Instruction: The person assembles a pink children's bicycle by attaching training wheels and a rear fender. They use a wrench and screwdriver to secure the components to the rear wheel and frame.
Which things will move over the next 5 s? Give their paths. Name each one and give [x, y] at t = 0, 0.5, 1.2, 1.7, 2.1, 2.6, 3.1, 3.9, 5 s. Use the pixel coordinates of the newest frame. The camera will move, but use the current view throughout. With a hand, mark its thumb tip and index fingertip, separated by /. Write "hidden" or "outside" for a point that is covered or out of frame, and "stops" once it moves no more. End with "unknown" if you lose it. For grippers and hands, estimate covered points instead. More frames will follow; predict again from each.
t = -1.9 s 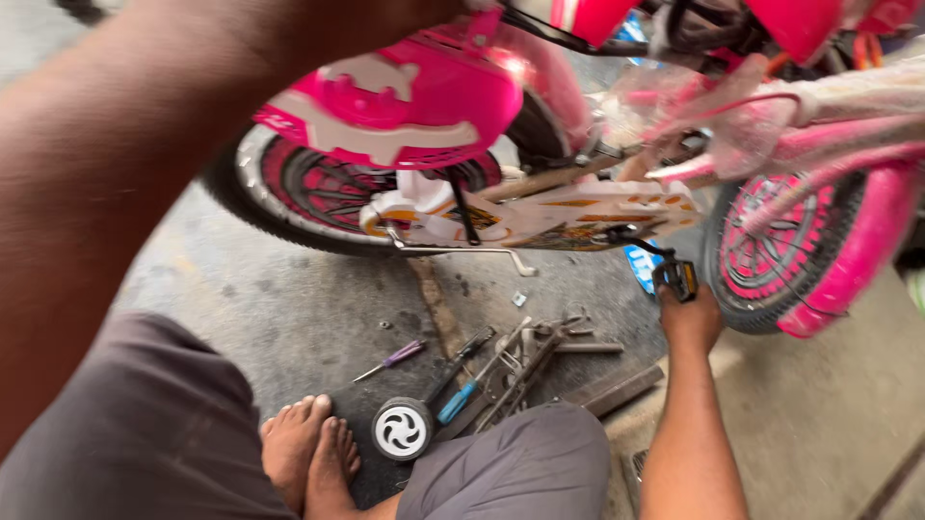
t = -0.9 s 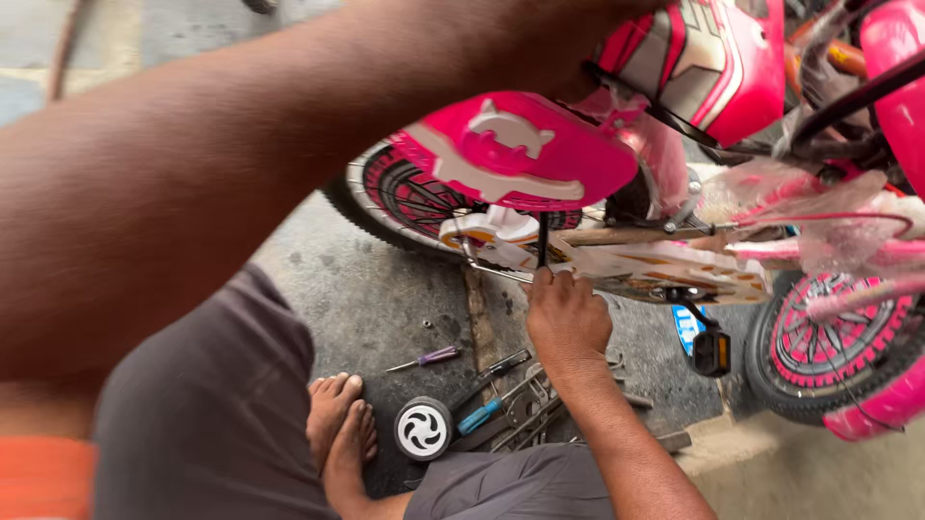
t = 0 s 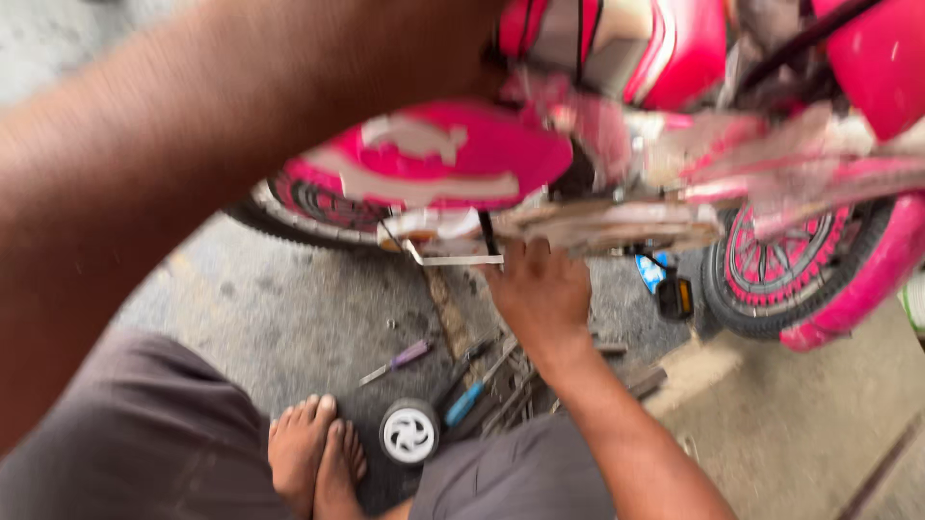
pink children's bicycle: [629, 181] [638, 185] [647, 187] [635, 183] [632, 184] [630, 180] [622, 184] [628, 194] [628, 194]
silver offset ring wrench: [488, 260] [484, 252] [489, 259] [487, 365] [491, 391] stops
left hand: [348, 429]/[332, 388] [342, 429]/[329, 396] [364, 446]/[359, 416] [343, 434]/[336, 408] [348, 442]/[339, 405] [408, 359]/[404, 313] [541, 147]/[584, 73] [388, 279]/[383, 275] [333, 338]/[336, 309]
right hand: [480, 265]/[519, 254] [484, 262]/[523, 260] [492, 267]/[531, 266] [502, 353]/[518, 348] [661, 301]/[695, 301] [574, 307]/[598, 299] [611, 301]/[628, 287] [471, 337]/[471, 328] [425, 287]/[420, 282]

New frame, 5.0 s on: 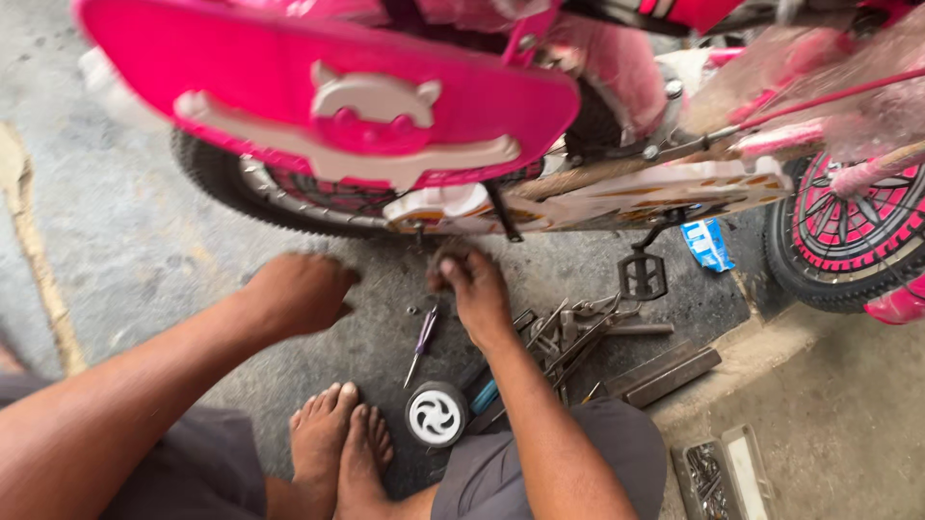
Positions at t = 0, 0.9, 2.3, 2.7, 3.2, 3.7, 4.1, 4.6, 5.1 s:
training wheel with black bracket: [444, 407] [444, 407] [439, 406] [417, 401] [345, 379] [410, 319] [409, 322] [406, 334] [406, 334]
left hand: [350, 314]/[352, 285] [354, 314]/[356, 291] [352, 333]/[359, 303] [404, 360]/[414, 313] [395, 295]/[391, 278] [421, 252]/[424, 250] [426, 254]/[421, 248] [399, 218]/[397, 221] [398, 218]/[397, 219]
right hand: [443, 259]/[437, 254] [427, 228]/[431, 227] [508, 309]/[534, 308] [462, 333]/[484, 315] [436, 300]/[445, 279] [472, 282]/[475, 274] [474, 275]/[478, 268] [496, 243]/[523, 211] [490, 231]/[507, 197]

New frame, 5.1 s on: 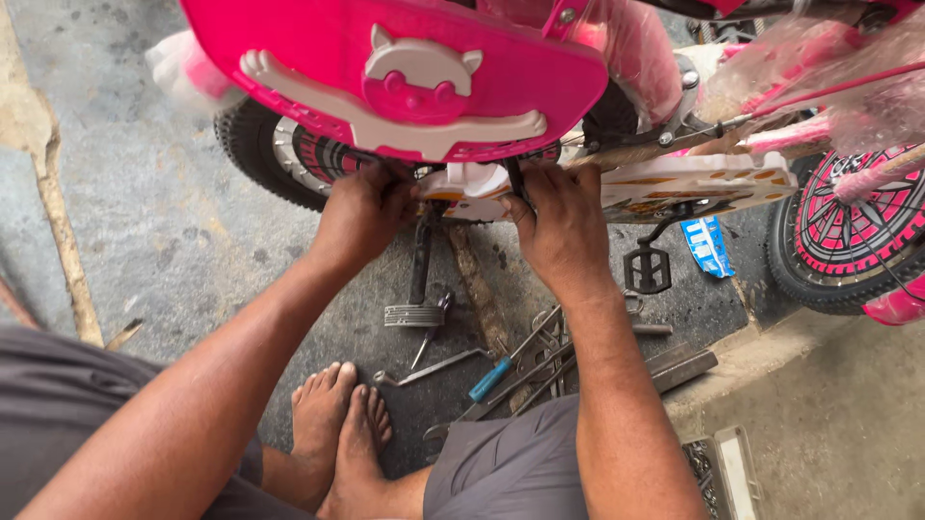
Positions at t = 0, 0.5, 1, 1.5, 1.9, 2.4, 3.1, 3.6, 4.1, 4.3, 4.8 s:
left hand: [413, 185]/[411, 188] [416, 186]/[408, 160] [422, 189]/[419, 167] [444, 188]/[435, 162] [441, 187]/[438, 163] [438, 200]/[428, 166] stops
right hand: [502, 200]/[521, 167] [482, 213]/[496, 191] [427, 224]/[441, 203] [434, 217]/[444, 207] [430, 209]/[441, 204] [459, 315]/[439, 279] [416, 297]/[415, 295] [443, 243]/[456, 235] [425, 227]/[436, 226] [420, 226]/[430, 224] [427, 226]/[439, 225]

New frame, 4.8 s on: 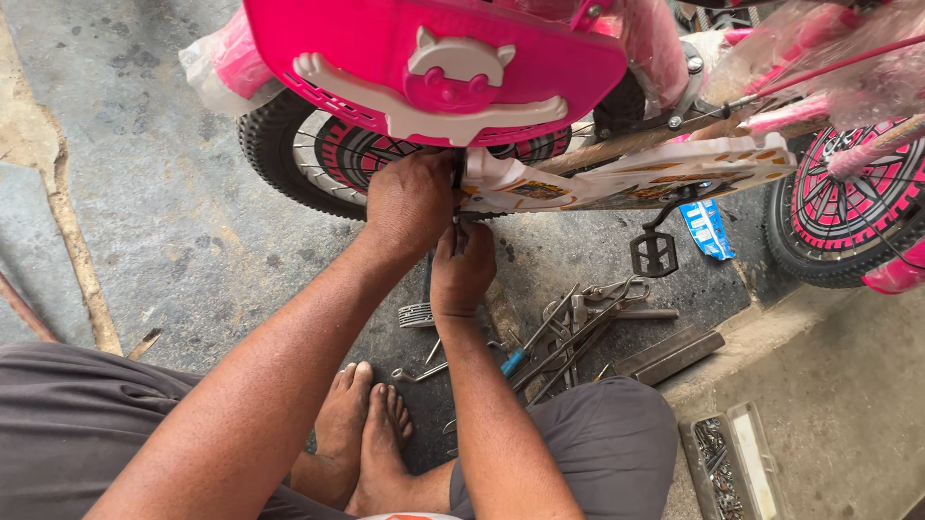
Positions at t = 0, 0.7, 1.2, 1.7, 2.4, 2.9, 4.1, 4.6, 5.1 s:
training wheel with black bracket: [419, 306] [419, 306] [419, 306] [419, 306] [419, 306] [419, 306] [443, 309] [440, 304] [430, 305]
left hand: [458, 196]/[452, 167] [457, 194]/[449, 169] [455, 189]/[448, 169] [453, 185]/[451, 171] [460, 188]/[452, 175] [464, 194]/[454, 173] [463, 226]/[468, 218] [454, 229]/[460, 222] [449, 231]/[451, 230]
right hand: [450, 219]/[461, 217] [446, 222]/[452, 223] [443, 223]/[469, 220] [455, 220]/[452, 221] [442, 227]/[462, 216] [438, 232]/[461, 220] [447, 217]/[468, 217] [474, 220]/[460, 243] [456, 338]/[451, 338]

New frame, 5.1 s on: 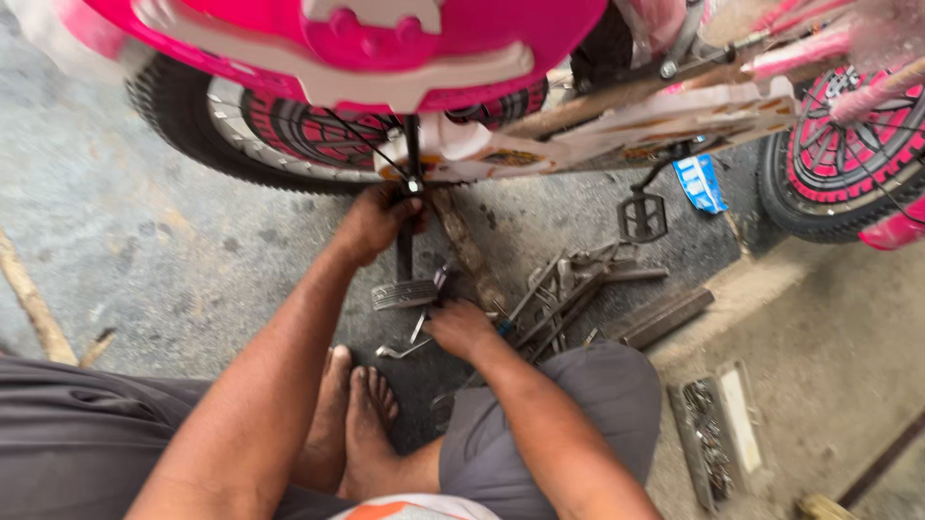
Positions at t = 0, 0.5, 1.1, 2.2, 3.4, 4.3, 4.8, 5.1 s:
silver offset ring wrench: [429, 341] [514, 235] [487, 203] [513, 189] [378, 204] [499, 210] [478, 197] [491, 189]
training wheel with black bracket: [405, 282] [406, 281] [407, 280] [408, 280] [385, 295] [408, 282] stops
left hand: [419, 201]/[422, 199] [427, 203]/[433, 190] [427, 203]/[432, 187] [423, 201]/[432, 188] [409, 182]/[414, 186] [425, 202]/[431, 189] stops
right hand: [436, 313]/[431, 313] [493, 250]/[504, 233] [477, 208]/[478, 204] [428, 214]/[436, 199] [410, 209]/[415, 202] [444, 222]/[453, 208] [431, 231]/[448, 211] [440, 217]/[447, 204]

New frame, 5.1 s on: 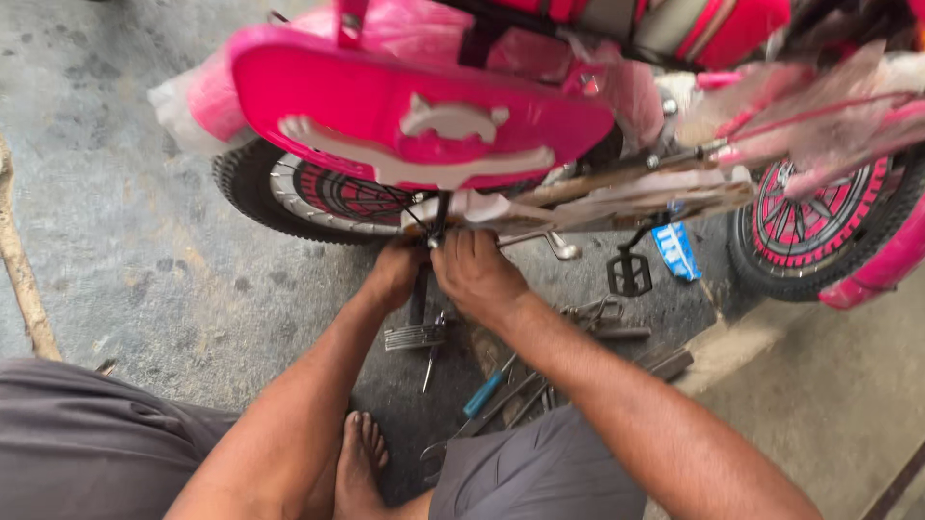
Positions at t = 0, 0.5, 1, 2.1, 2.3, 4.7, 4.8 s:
silver offset ring wrench: [506, 241] [461, 257] [466, 291] [507, 265] [486, 271] [487, 327] [521, 292]
left hand: [433, 249]/[441, 237] [431, 251]/[439, 241] [438, 257]/[447, 242] [432, 258]/[436, 256] [436, 259]/[442, 254] unknown
right hand: [454, 264]/[462, 253] [430, 242]/[442, 223] [436, 292]/[439, 264] [512, 273]/[536, 265] [481, 264]/[493, 252] [462, 314]/[469, 309] [457, 296]/[465, 285]

